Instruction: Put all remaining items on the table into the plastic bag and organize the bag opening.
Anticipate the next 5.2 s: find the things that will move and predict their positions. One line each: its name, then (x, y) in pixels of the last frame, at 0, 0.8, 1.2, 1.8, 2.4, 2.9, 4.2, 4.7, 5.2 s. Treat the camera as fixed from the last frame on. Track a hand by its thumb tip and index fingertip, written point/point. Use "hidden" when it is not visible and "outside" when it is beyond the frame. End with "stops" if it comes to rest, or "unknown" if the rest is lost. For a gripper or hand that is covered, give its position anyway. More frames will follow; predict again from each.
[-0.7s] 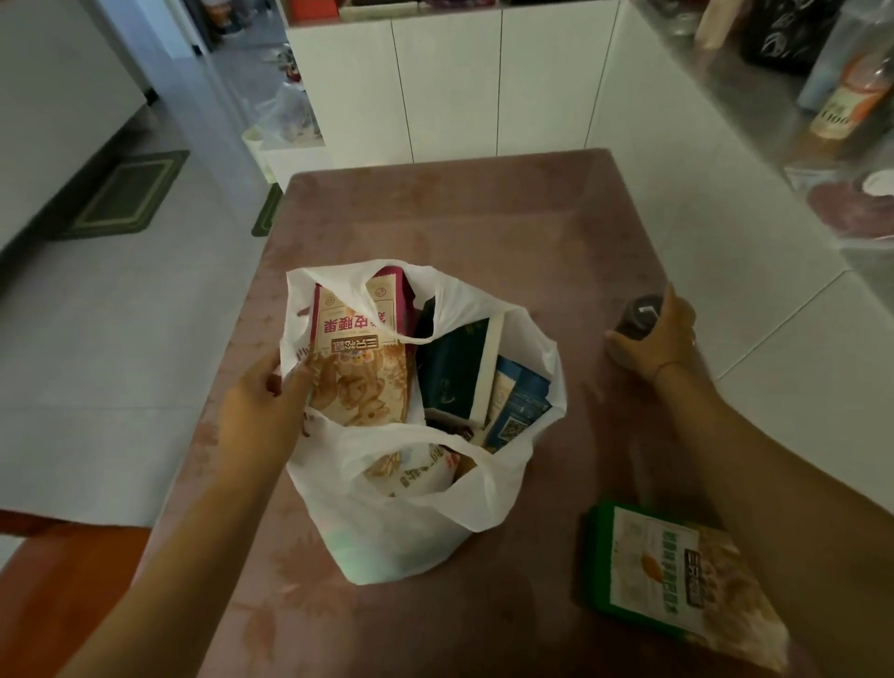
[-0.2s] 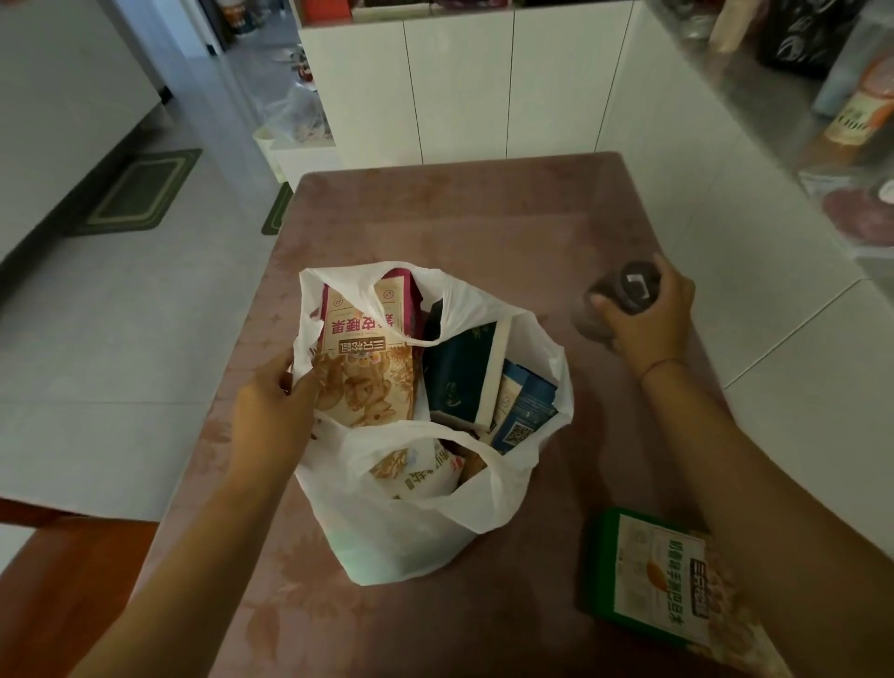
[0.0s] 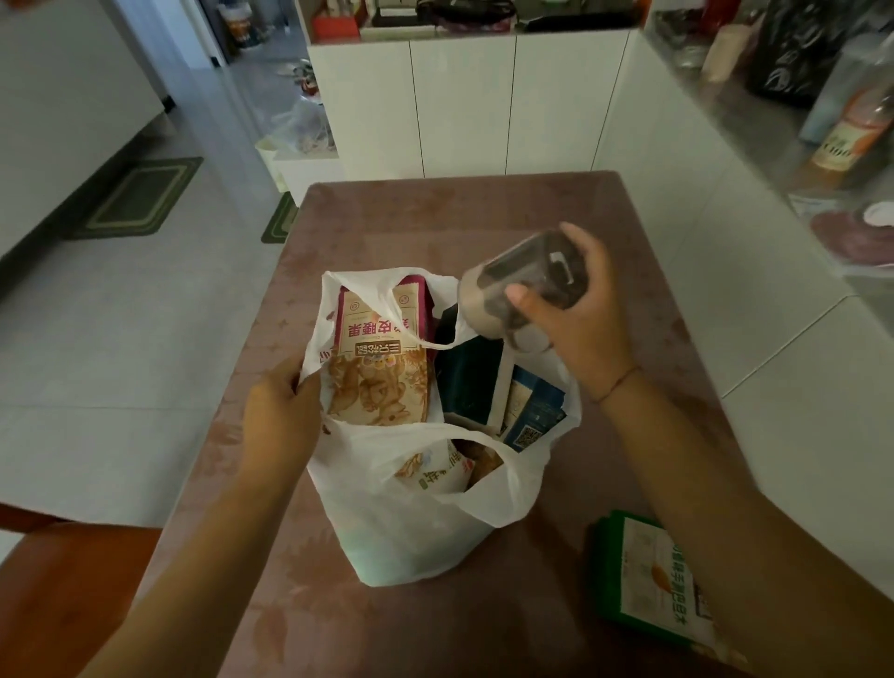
white Dove plastic bag: (433, 436) (420, 445) (420, 446) (423, 445) (427, 448) (432, 447) (409, 457) (409, 447) (409, 436)
dark translucent lidded cup: (521, 284) (361, 411) (364, 408) (366, 440) stops
green-topped almond snack pouch: (659, 584) (659, 584) (659, 584) (699, 612) (680, 574) (638, 520) (472, 367) (435, 353) (394, 337)
left hand: (311, 369)/(331, 376) (300, 359)/(325, 364) (307, 350)/(331, 347) (325, 351)/(339, 336) (330, 357)/(347, 357) (327, 356)/(346, 352) (408, 279)/(411, 276) unknown
right hand: (509, 286)/(555, 226) (362, 420)/(362, 375) (373, 411)/(375, 349) (631, 565)/(627, 501) (628, 468)/(632, 478) (622, 460)/(648, 474) (538, 313)/(536, 315) unknown

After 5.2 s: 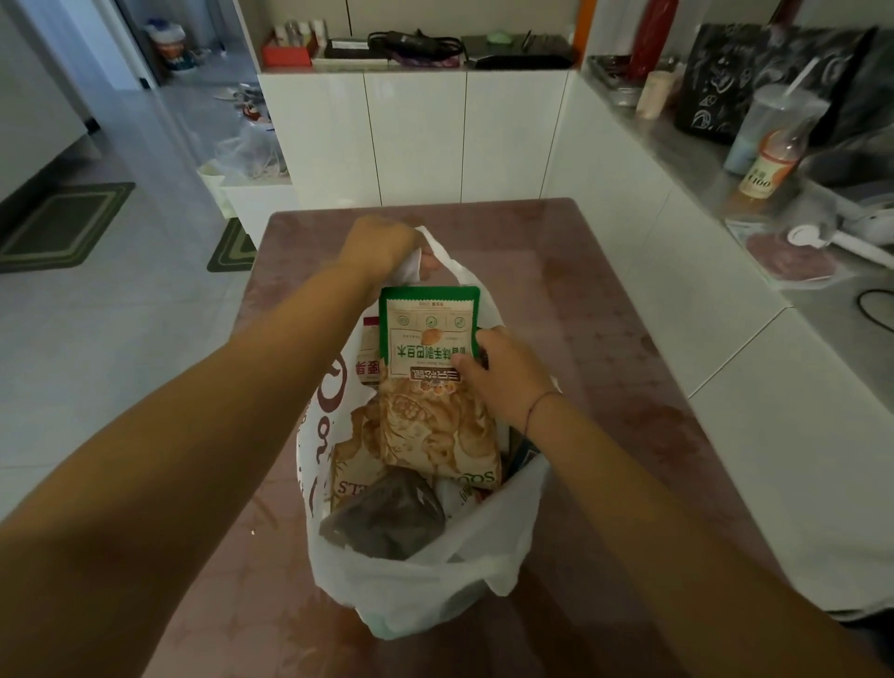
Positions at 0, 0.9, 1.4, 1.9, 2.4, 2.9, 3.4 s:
white Dove plastic bag: (419, 475) (422, 478) (436, 482) (428, 473) (426, 442) (432, 435) (471, 432)
green-topped almond snack pouch: (436, 384) (434, 384) (456, 406) stops
left hand: (432, 231)/(442, 234) (444, 247)/(451, 269) (454, 317)/(448, 298) (419, 257)/(418, 266) (293, 261)/(326, 278) (317, 231)/(358, 245) (402, 311)/(416, 304)
right hand: (455, 349)/(465, 351) (406, 415)/(432, 333) (537, 453)/(545, 467) (548, 382)/(537, 406) (542, 248)/(557, 270) (568, 252)/(552, 283) (549, 282)/(546, 295)

